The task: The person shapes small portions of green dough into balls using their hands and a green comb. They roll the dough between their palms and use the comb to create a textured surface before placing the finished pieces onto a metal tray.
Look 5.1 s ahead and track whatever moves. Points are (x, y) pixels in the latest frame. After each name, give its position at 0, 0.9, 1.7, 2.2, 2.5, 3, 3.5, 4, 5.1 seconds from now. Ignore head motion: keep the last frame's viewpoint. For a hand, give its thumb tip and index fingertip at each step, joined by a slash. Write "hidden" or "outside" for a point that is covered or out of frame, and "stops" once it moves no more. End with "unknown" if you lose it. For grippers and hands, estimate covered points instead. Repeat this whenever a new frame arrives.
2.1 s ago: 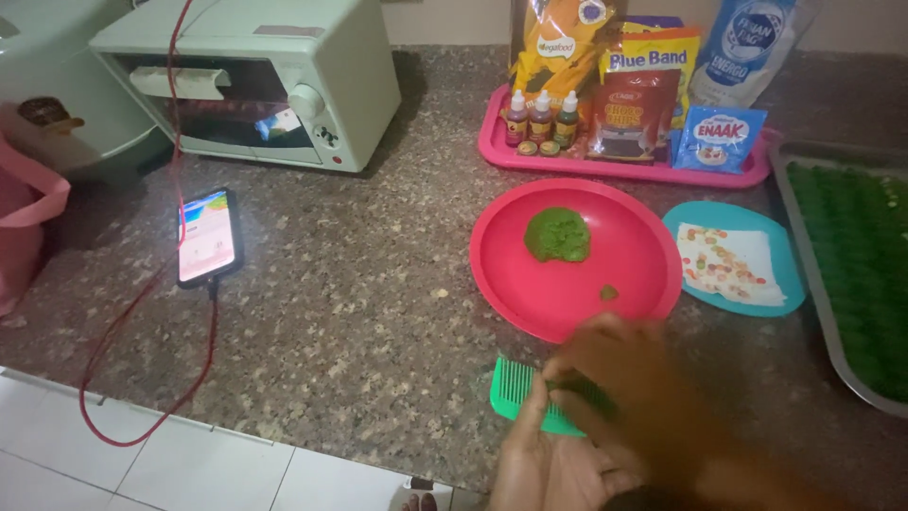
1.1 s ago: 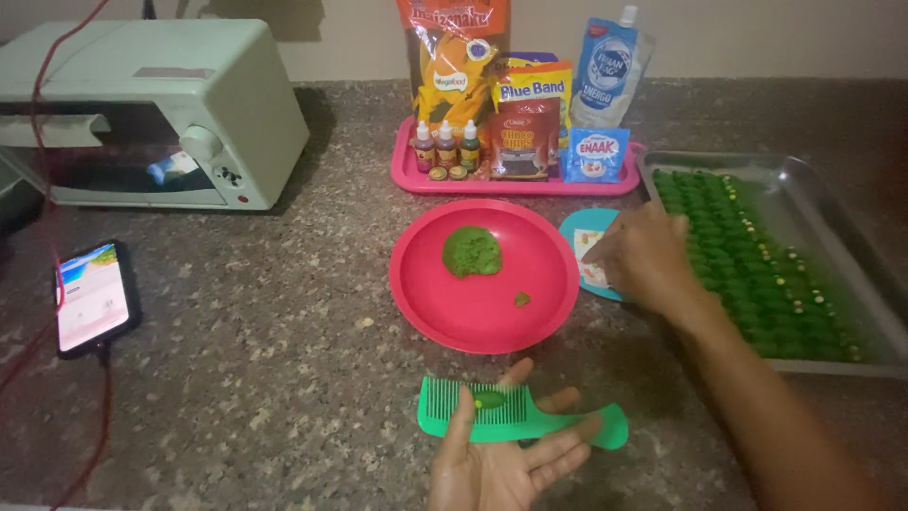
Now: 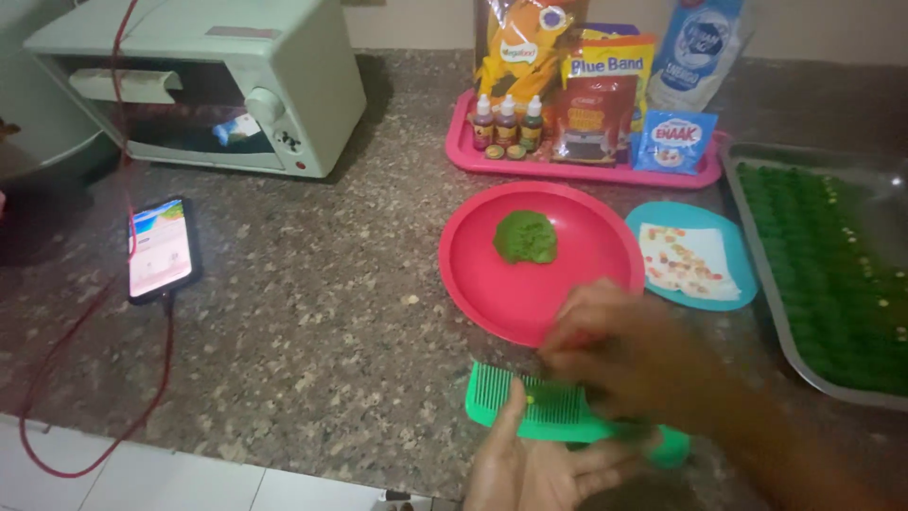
green plastic comb: (567, 419) (534, 418) (532, 407) (565, 408) (567, 400) (546, 394) (557, 403) (542, 405) (540, 407)
green dough piece with sprinkles: (542, 395) hidden (522, 386) outside outside (906, 255) hidden hidden hidden
left hand: (519, 380)/(594, 370) (511, 383)/(566, 369) (495, 377)/(547, 374) (516, 375)/(589, 362) (517, 364)/(594, 355) (499, 359)/(569, 353) (510, 372)/(576, 356) (500, 380)/(557, 362) (500, 384)/(559, 367)
right hand: (556, 385)/(555, 363) (527, 394)/(518, 386) (528, 396)/(530, 390) (899, 196)/outside outside outside/(907, 251) (736, 166)/(723, 158) (534, 248)/(554, 244) (557, 236)/(545, 244)

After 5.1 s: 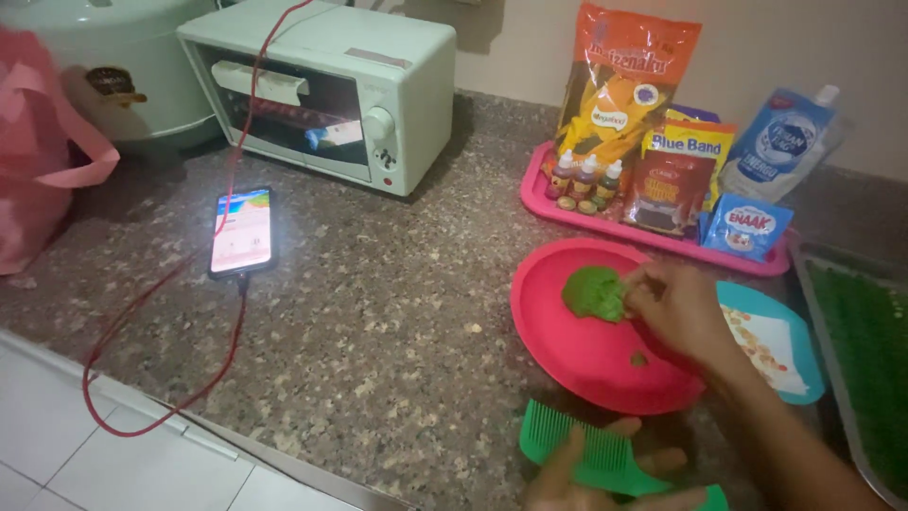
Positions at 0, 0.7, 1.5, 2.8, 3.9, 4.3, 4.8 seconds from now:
green plastic comb: (613, 466) (613, 463) (610, 460) (610, 458) (611, 462) (609, 448) (576, 448)
small green dough piece: hidden hidden (638, 298) (600, 353) (606, 357) (602, 360) (575, 509)
left hand: (574, 432)/(634, 428) (578, 430)/(628, 426) (573, 431)/(627, 424) (575, 427)/(632, 418) (572, 424)/(632, 418) (562, 406)/(629, 418) (560, 408)/(621, 436)
right hand: (638, 296)/(624, 301) (618, 298)/(622, 300) (631, 312)/(626, 297) (614, 355)/(607, 366) (611, 348)/(608, 361) (608, 364)/(600, 365) (586, 474)/(577, 426)

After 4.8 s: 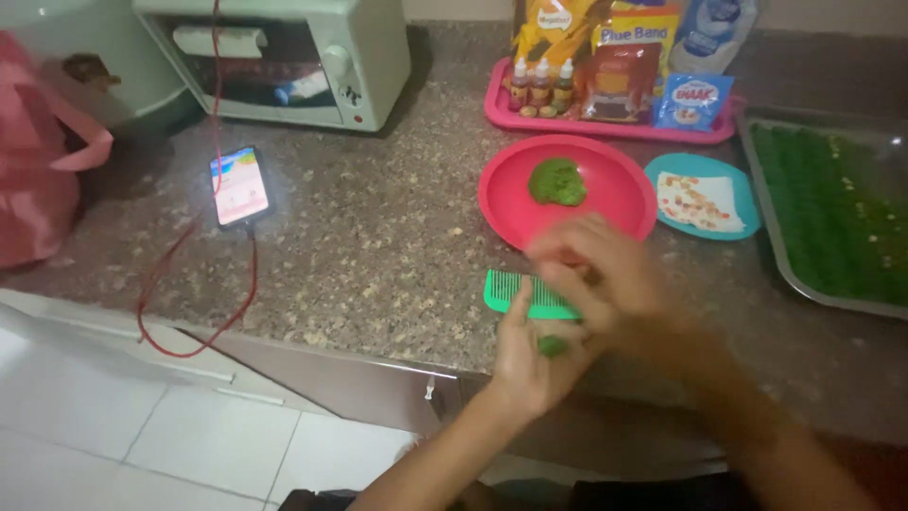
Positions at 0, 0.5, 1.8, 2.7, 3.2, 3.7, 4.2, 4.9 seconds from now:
green plastic comb: (546, 301) (591, 313) (567, 304) (500, 293) (490, 292) (491, 297) (495, 296) (491, 306)
left hand: (529, 273)/(580, 283) (501, 295)/(576, 265) (527, 276)/(562, 253) (513, 280)/(568, 245) (503, 278)/(558, 246) (426, 315)/(477, 254) (424, 298)/(480, 252) (420, 294)/(475, 258)
right hand: (543, 299)/(534, 270) (474, 310)/(449, 228) (639, 321)/(632, 315) (501, 292)/(488, 228) (471, 275)/(485, 206) (399, 396)/(352, 299) (389, 325)/(369, 259) (363, 361)/(347, 288)

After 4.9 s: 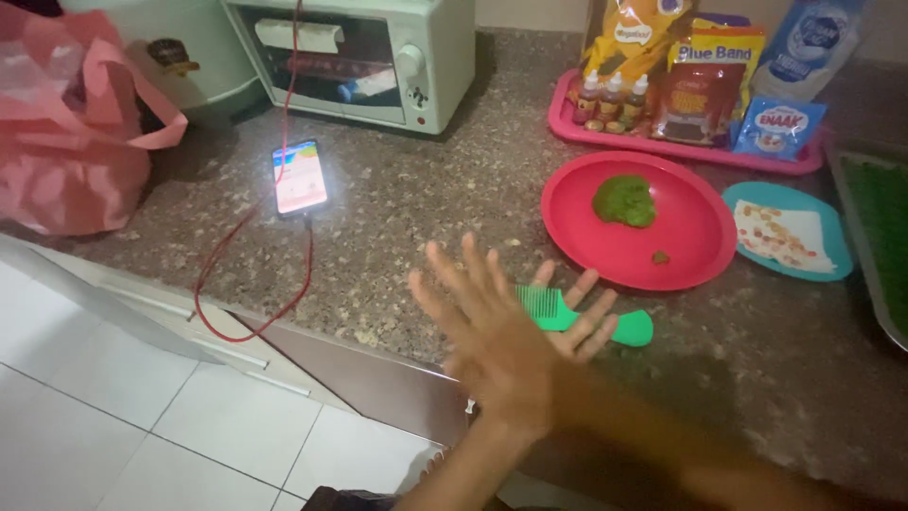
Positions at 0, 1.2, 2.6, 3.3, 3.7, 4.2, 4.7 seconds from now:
green plastic comb: (556, 312) (535, 297) (557, 309) (506, 293) (476, 293) (567, 302) (485, 295)
left hand: (483, 291)/(543, 260) (494, 286)/(548, 263) (502, 285)/(554, 262) (495, 279)/(564, 247) (492, 286)/(547, 253) (495, 290)/(549, 250) (501, 281)/(565, 251)
right hand: (428, 354)/(419, 278) (546, 338)/(531, 338) (429, 342)/(390, 276) (455, 326)/(431, 232) (472, 280)/(452, 216) (477, 376)/(447, 233) (486, 260)/(467, 200)

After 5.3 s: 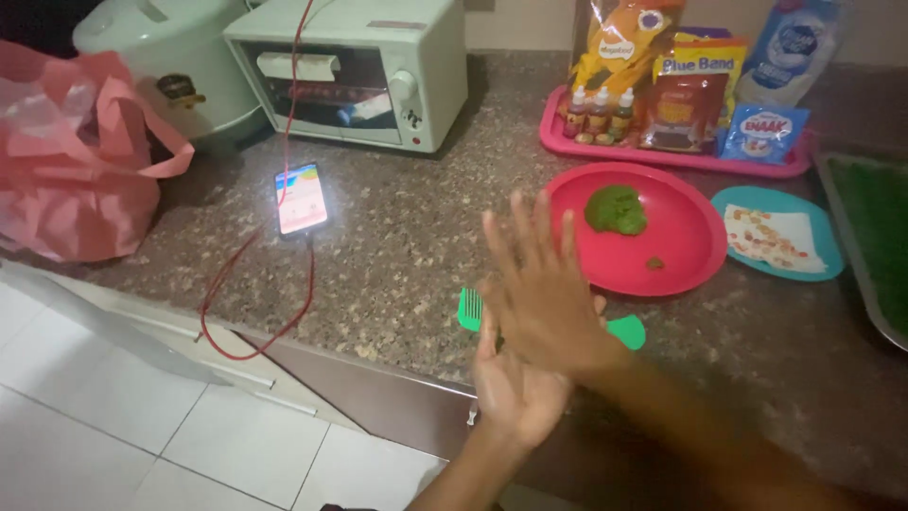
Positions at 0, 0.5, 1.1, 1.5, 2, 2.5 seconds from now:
green plastic comb: (471, 311) (483, 316) (500, 319) (541, 317) (529, 316) (568, 317)
left hand: (483, 303)/(544, 264) (490, 302)/(539, 261) (488, 304)/(556, 277) (500, 299)/(559, 276) (507, 300)/(565, 284) (484, 304)/(557, 273)
right hand: (478, 291)/(481, 224) (482, 272)/(478, 214) (495, 291)/(476, 243) (555, 368)/(532, 365) (538, 367)/(523, 353) (494, 360)/(474, 277)

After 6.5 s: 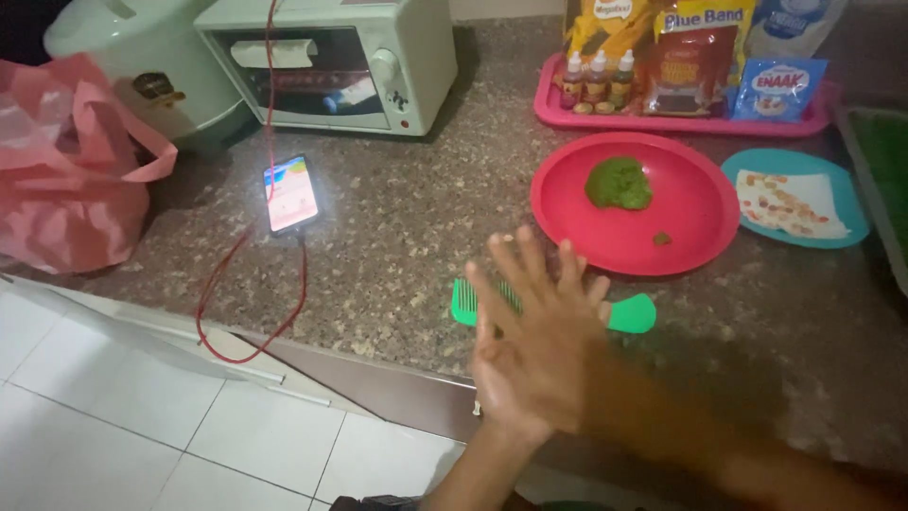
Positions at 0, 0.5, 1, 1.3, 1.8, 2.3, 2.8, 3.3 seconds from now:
green plastic comb: (504, 301) (485, 307) (478, 308) (515, 317) (520, 318) (480, 313) (532, 319) (531, 323)
left hand: (483, 301)/(539, 266) (488, 303)/(533, 257) (494, 298)/(532, 247) (500, 301)/(556, 264) (493, 302)/(528, 280) (490, 306)/(536, 258) (506, 302)/(565, 272) (502, 304)/(539, 285)
right hand: (563, 312)/(539, 246) (488, 258)/(479, 203) (479, 257)/(470, 206) (479, 229)/(474, 183) (516, 312)/(510, 289) (491, 279)/(490, 255) (487, 227)/(499, 223) (524, 308)/(525, 284)

